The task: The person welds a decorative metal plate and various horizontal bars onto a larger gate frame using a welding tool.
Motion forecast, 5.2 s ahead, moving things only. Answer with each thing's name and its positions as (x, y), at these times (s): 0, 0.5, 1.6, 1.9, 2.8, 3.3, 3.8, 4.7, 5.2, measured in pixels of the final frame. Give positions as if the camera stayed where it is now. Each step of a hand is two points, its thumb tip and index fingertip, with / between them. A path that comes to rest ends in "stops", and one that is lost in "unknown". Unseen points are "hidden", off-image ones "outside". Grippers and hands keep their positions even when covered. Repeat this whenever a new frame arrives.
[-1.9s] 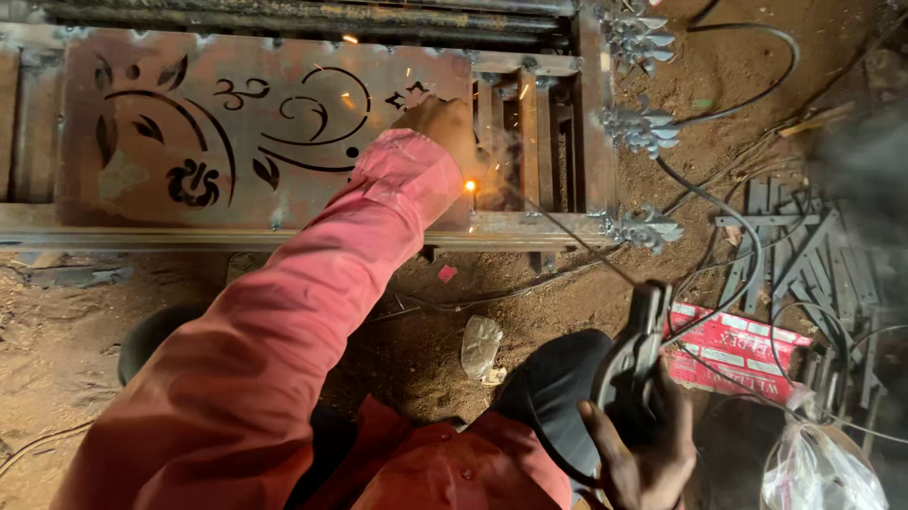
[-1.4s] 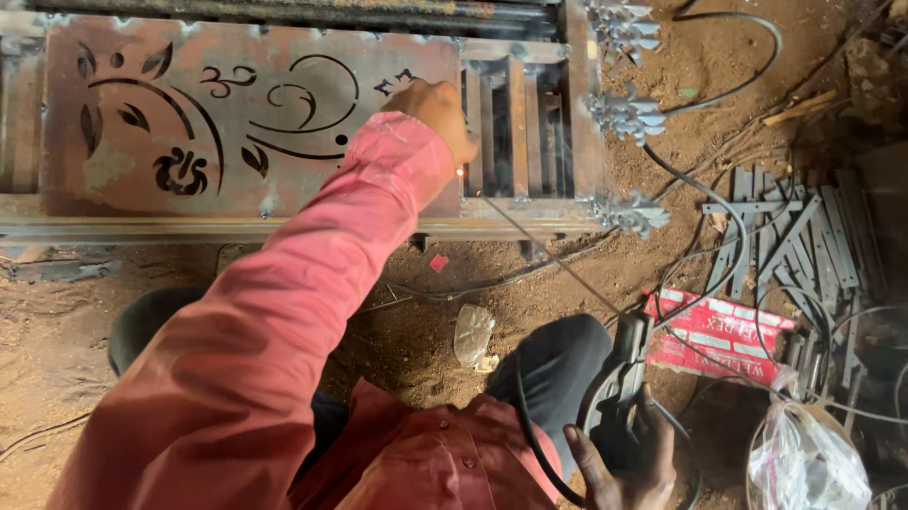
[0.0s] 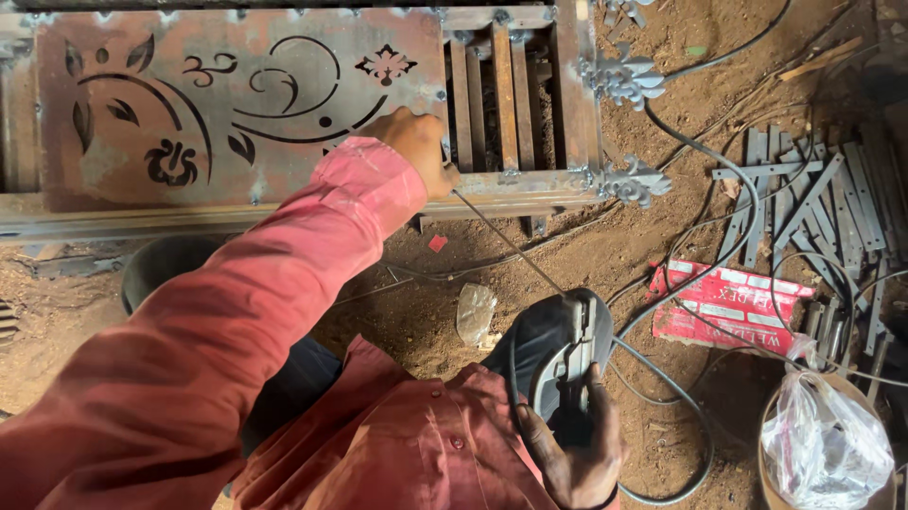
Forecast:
welding electrode holder with rod: (572, 366) (566, 364) (562, 360) (559, 360) (661, 248) (609, 216) (580, 171) (549, 166) (567, 156)
short metal bar piece: (445, 150) hidden (440, 152) (440, 152) (437, 164) (410, 38) outside hidden hidden
left hand: (449, 180)/(429, 145) (443, 175)/(429, 151) (446, 183)/(422, 145) (445, 179)/(423, 144) (452, 177)/(431, 144) (412, 20)/outside outside outside outside
right hand: (523, 411)/(590, 369) (520, 409)/(586, 365) (520, 409)/(583, 365) (515, 410)/(577, 365) (614, 269)/(691, 254) (565, 244)/(625, 221) (531, 219)/(597, 178) (506, 208)/(567, 167) (519, 200)/(578, 160)

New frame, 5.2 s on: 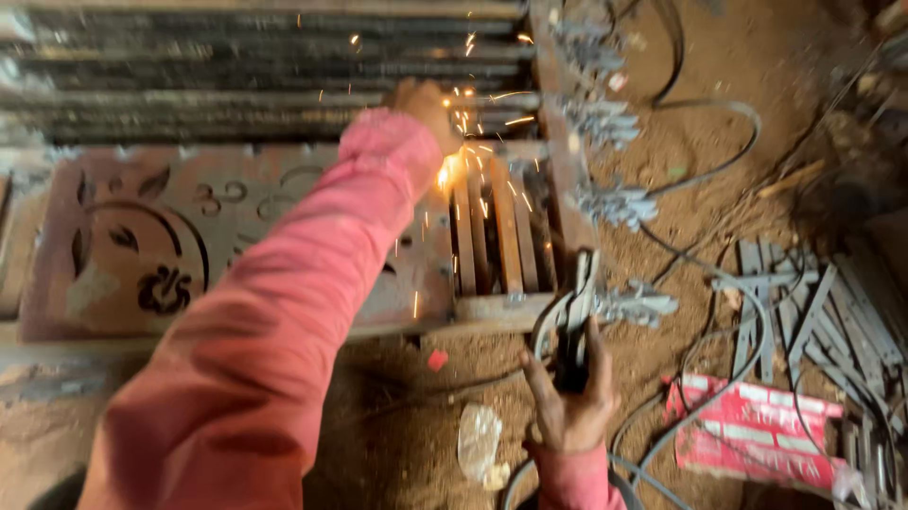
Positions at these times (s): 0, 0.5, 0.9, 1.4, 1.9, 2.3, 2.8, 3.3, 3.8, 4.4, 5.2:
welding electrode holder with rod: (575, 315) (558, 323) (560, 323) (572, 334) (565, 330) (577, 332) (569, 330) (568, 329) (563, 330) (569, 328) (568, 282)
left hand: (469, 146)/(437, 107) (446, 152)/(429, 137) (444, 145)/(425, 137) (452, 164)/(431, 153) (458, 162)/(431, 151) (472, 155)/(427, 137) (450, 153)/(427, 142) (448, 151)/(426, 143) (452, 155)/(422, 134) (446, 153)/(420, 134) (418, 134)/(383, 108)
right hand: (530, 355)/(586, 318) (526, 362)/(576, 325) (526, 359)/(579, 325) (543, 348)/(599, 315) (539, 343)/(595, 311) (538, 366)/(597, 330) (531, 366)/(584, 330) (532, 369)/(587, 333) (527, 374)/(583, 335) (533, 373)/(587, 334) (529, 289)/(547, 283)

